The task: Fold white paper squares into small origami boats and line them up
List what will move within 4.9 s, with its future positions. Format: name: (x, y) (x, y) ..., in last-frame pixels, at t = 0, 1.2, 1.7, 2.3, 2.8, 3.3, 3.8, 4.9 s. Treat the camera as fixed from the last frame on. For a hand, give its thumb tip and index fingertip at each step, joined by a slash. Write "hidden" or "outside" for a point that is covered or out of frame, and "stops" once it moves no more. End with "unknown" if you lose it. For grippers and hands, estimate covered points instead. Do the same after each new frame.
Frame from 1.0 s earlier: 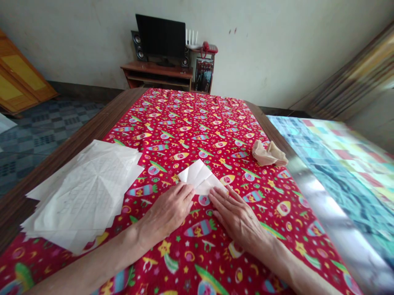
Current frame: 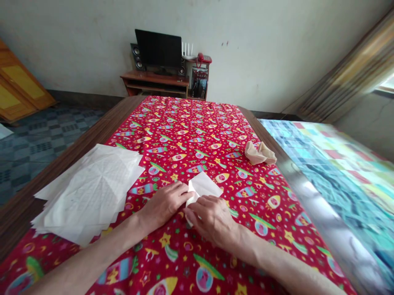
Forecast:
folded white paper sheet: (202, 189) (199, 193) (198, 194) (195, 197) stops
left hand: (188, 200)/(193, 198) (190, 198)/(198, 189) (187, 199)/(197, 187) (188, 200)/(198, 187) (188, 199)/(198, 187) (187, 199)/(199, 184) (190, 200)/(198, 185) (190, 204)/(201, 190)
right hand: (190, 207)/(196, 213) (206, 177)/(208, 171) (204, 175)/(205, 170) (203, 184)/(200, 186) (201, 191)/(197, 191) (201, 192)/(198, 191) (201, 194)/(199, 194) (204, 193)/(196, 186)

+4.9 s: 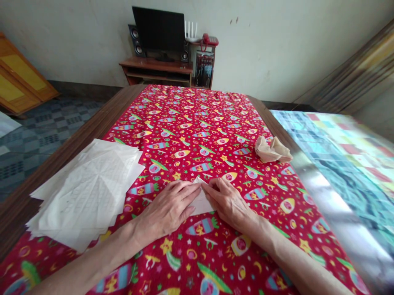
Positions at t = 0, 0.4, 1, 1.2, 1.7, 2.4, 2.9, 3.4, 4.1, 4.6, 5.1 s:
folded white paper sheet: (200, 199) (200, 201) (196, 201) (197, 201) (206, 182) (201, 192) (206, 193) stops
left hand: (194, 207)/(205, 192) (195, 208)/(204, 193) (202, 186)/(205, 186) (202, 184)/(208, 178) (196, 177)/(189, 184) (188, 200)/(192, 198) (195, 208)/(205, 203) (199, 197)/(201, 197) (200, 192)/(200, 180) (200, 192)/(202, 178) (192, 184)/(192, 187)
right hand: (209, 195)/(200, 187) (199, 190)/(197, 181) (212, 205)/(209, 198) (215, 205)/(210, 199) (223, 198)/(216, 192) (213, 200)/(208, 198) (219, 207)/(214, 202) (213, 204)/(210, 202) (221, 190)/(223, 182) (221, 191)/(221, 185) (225, 194)/(223, 199)

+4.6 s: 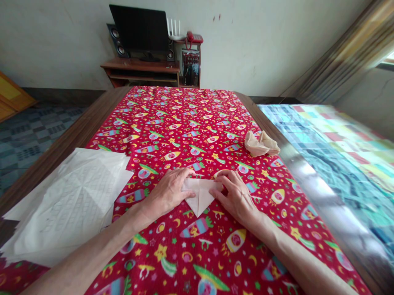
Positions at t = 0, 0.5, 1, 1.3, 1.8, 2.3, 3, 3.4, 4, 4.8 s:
folded white paper sheet: (199, 193) (199, 193) (199, 193) (200, 193) (199, 194) (199, 193) (199, 194) (198, 173) (196, 185) (196, 185)
left hand: (193, 192)/(194, 178) (184, 186)/(184, 189) (171, 202)/(189, 193) (201, 218)/(210, 197) (192, 217)/(201, 196) (184, 188)/(183, 189) (186, 188)/(178, 188) (181, 170)/(180, 176) (177, 192)/(179, 195) (176, 188)/(172, 190)
right hand: (213, 189)/(213, 183) (217, 192)/(216, 197) (219, 205)/(213, 201) (223, 209)/(212, 201) (216, 219)/(208, 200) (211, 196)/(217, 196) (214, 191)/(215, 182) (222, 177)/(218, 178) (216, 195)/(214, 198) (213, 184)/(220, 192)

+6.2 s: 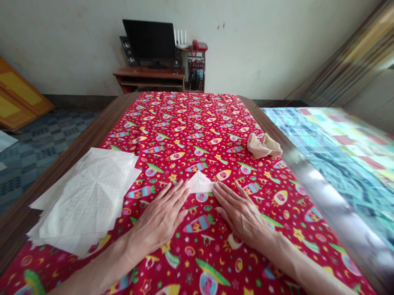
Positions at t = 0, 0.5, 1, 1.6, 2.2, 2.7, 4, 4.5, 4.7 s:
left hand: (186, 211)/(193, 191) (193, 210)/(200, 191) (187, 204)/(195, 187) (182, 193)/(191, 184) (187, 190)/(191, 184) (189, 185)/(194, 179) (186, 188)/(197, 180) (190, 191)/(200, 178) (189, 193)/(198, 180)
right hand: (219, 209)/(211, 190) (218, 205)/(211, 191) (221, 202)/(213, 191) (206, 194)/(201, 191) (208, 193)/(200, 189) (205, 188)/(204, 189) (212, 186)/(210, 189) (210, 191)/(210, 193) (210, 190)/(210, 192)

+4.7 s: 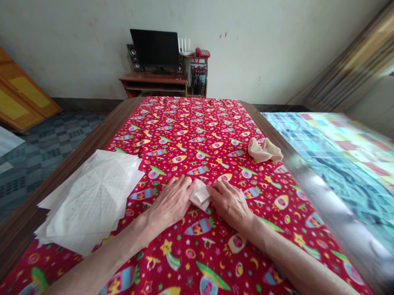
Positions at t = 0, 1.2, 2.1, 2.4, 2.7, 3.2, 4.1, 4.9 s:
left hand: (190, 195)/(200, 183) (191, 207)/(196, 203) (200, 209)/(203, 192) (196, 206)/(201, 192) (195, 196)/(197, 182) (191, 205)/(195, 204) (188, 195)/(188, 195) (192, 209)/(203, 193)
right hand: (211, 194)/(211, 196) (211, 203)/(205, 199) (209, 206)/(203, 202) (210, 208)/(204, 204) (209, 208)/(203, 203) (211, 201)/(206, 201) (207, 188)/(210, 191) (206, 188)/(212, 192)

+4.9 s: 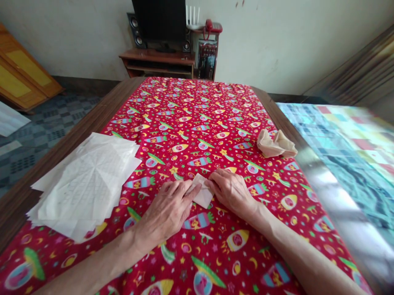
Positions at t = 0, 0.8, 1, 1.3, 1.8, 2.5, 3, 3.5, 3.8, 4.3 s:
folded white paper sheet: (202, 191) (201, 190) (201, 191) (201, 191) (201, 191) (200, 191) (202, 192) (201, 195) (201, 200) (201, 200)
left hand: (190, 202)/(204, 186) (195, 197)/(197, 194) (196, 196)/(199, 198) (195, 206)/(200, 199) (197, 210)/(202, 185) (202, 196)/(200, 175) (198, 187)/(201, 172) (199, 179)/(197, 180) (202, 178)/(199, 185) (203, 180)/(201, 186)
right hand: (207, 181)/(213, 186) (209, 191)/(208, 193) (207, 195)/(204, 195) (212, 202)/(202, 197) (211, 202)/(201, 195) (210, 203)/(201, 195) (215, 189)/(205, 180) (209, 187)/(210, 186) (207, 185)/(211, 193) (207, 186)/(211, 194)

